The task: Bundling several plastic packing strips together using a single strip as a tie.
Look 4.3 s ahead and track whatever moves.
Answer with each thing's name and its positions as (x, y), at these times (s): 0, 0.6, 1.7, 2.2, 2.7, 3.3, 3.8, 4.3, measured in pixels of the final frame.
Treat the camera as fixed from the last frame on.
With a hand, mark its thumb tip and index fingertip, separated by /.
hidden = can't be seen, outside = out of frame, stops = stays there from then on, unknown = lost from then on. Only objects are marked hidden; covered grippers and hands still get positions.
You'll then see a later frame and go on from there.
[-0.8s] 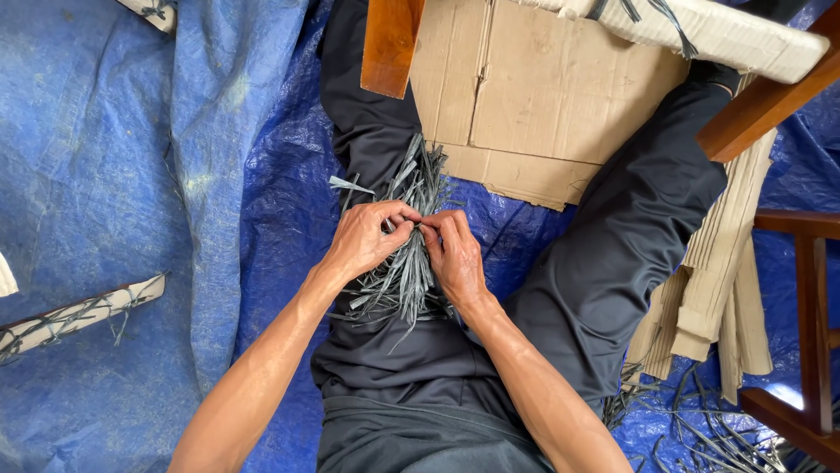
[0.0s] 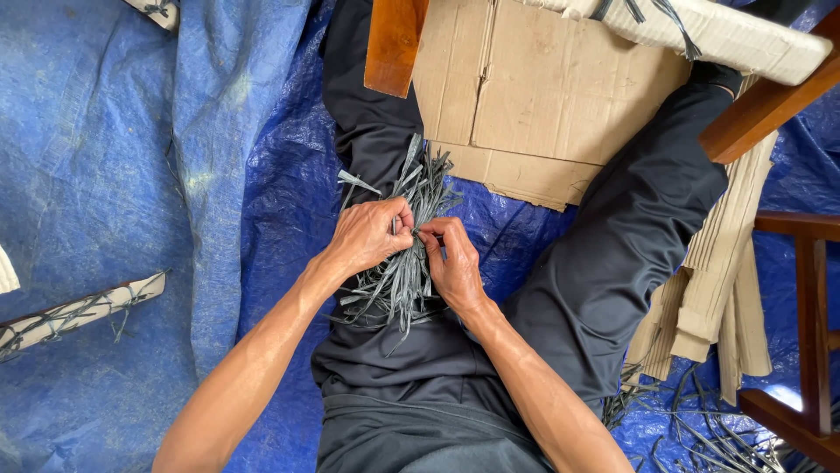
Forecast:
bundle of dark grey plastic strips: (408, 242) (414, 244) (534, 189) (527, 188) (527, 186) (492, 186) (477, 191) (486, 226)
single dark grey plastic strip: hidden hidden hidden hidden hidden hidden (495, 73) (510, 25)
left hand: (407, 235)/(401, 225) (406, 232)/(401, 225) (503, 198)/(497, 184) (509, 185)/(505, 166) (506, 190)/(491, 146) (483, 94)/(479, 82) (494, 77)/(494, 62) outside
right hand: (422, 235)/(427, 228) (430, 249)/(435, 241) (519, 218)/(534, 206) (509, 219)/(525, 206) (513, 216)/(526, 202) (492, 223)/(501, 215) (490, 220)/(485, 216) (497, 235)/(505, 228)

